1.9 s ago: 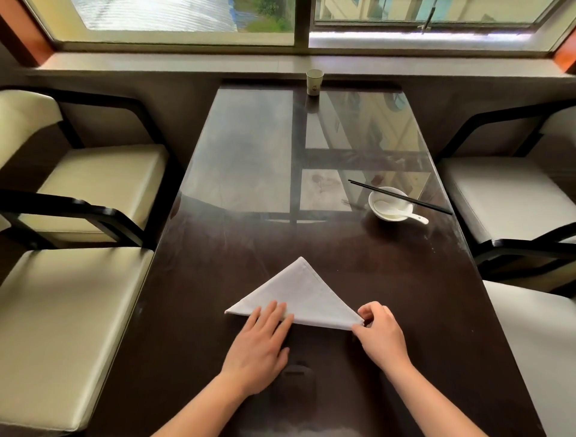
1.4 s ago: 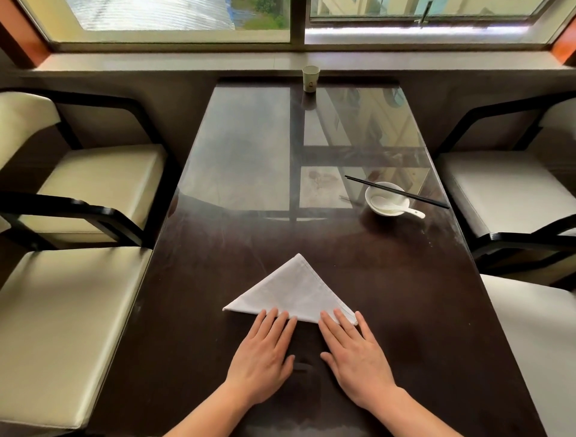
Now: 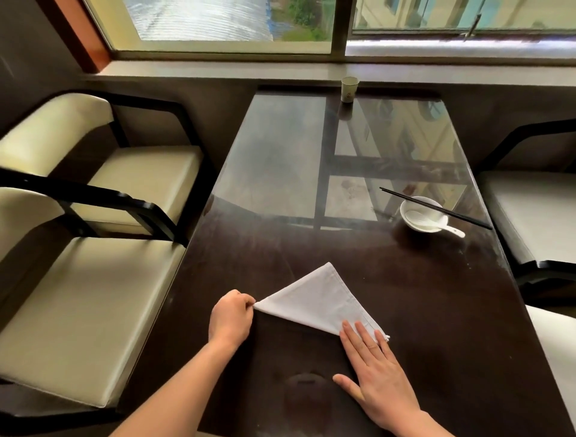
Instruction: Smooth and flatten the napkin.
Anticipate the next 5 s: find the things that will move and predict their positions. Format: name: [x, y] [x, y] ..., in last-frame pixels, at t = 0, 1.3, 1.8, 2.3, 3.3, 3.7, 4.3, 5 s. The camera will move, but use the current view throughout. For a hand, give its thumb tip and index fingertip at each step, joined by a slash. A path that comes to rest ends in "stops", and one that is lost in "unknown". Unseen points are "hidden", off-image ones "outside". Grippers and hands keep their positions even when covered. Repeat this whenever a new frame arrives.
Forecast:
left hand: [249, 302]/[253, 298] [272, 338]/[255, 301] [283, 340]/[269, 304] [283, 341]/[279, 308] [281, 341]/[278, 308] [282, 341]/[278, 310] [281, 342]/[278, 309] [282, 342]/[273, 307]
right hand: [336, 374]/[345, 332] [336, 372]/[344, 335] [368, 374]/[383, 336] [372, 355]/[380, 323] [382, 333]/[386, 322] [391, 334]/[388, 331] [382, 341]/[391, 308] [326, 341]/[337, 297]

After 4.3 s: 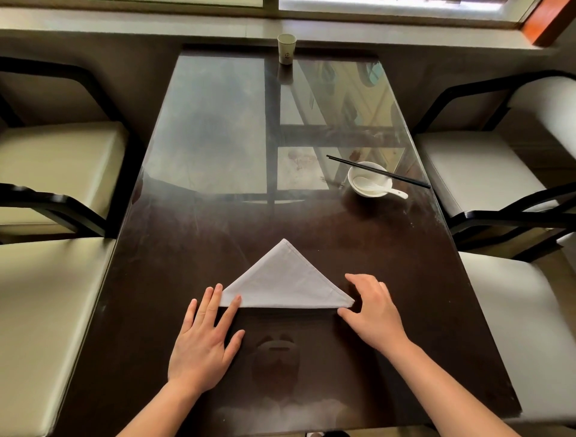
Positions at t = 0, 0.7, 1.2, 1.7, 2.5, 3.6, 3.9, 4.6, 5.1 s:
left hand: [239, 329]/[233, 296] [241, 329]/[227, 295] [241, 331]/[225, 297] [240, 330]/[225, 297] [241, 331]/[226, 297] [252, 310]/[237, 276] [236, 325]/[217, 291] stops
right hand: [340, 310]/[346, 276] [285, 321]/[292, 275] [243, 314]/[246, 266] [242, 316]/[243, 268] [259, 291]/[267, 249] [268, 279]/[276, 241] [267, 279]/[276, 240] [235, 349]/[244, 291] [307, 344]/[322, 294]

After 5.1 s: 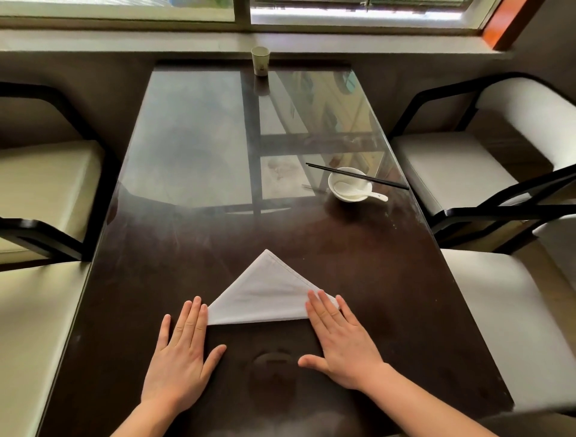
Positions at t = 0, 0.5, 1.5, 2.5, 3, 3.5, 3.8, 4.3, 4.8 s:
left hand: [222, 344]/[202, 309] [223, 343]/[202, 309] [287, 281]/[283, 251] [218, 284]/[207, 271] [217, 300]/[205, 302] [214, 322]/[213, 312] [211, 324]/[211, 315] [204, 315]/[208, 312] [207, 308]/[212, 300]
right hand: [297, 357]/[310, 304] [308, 343]/[323, 294] [274, 301]/[284, 262] [335, 294]/[343, 283] [327, 293]/[337, 309] [332, 296]/[333, 303] [332, 306]/[335, 305] [329, 310]/[330, 308] [332, 299]/[328, 301]

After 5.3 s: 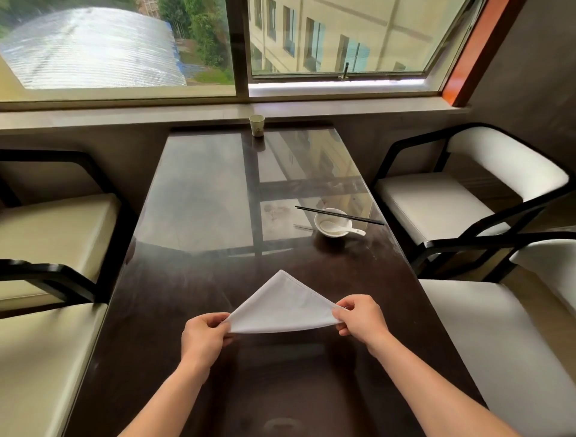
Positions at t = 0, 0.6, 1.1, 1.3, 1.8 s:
white folded cloth napkin: [283, 308] [334, 280] [346, 268] stops
left hand: [227, 325]/[232, 318] [288, 294]/[289, 289] [305, 280]/[308, 276] [302, 279]/[306, 275] [289, 281]/[293, 274]
right hand: [337, 310]/[335, 313] [386, 283]/[383, 286] [392, 273]/[390, 276] [390, 271]/[388, 273] [395, 275]/[393, 270]

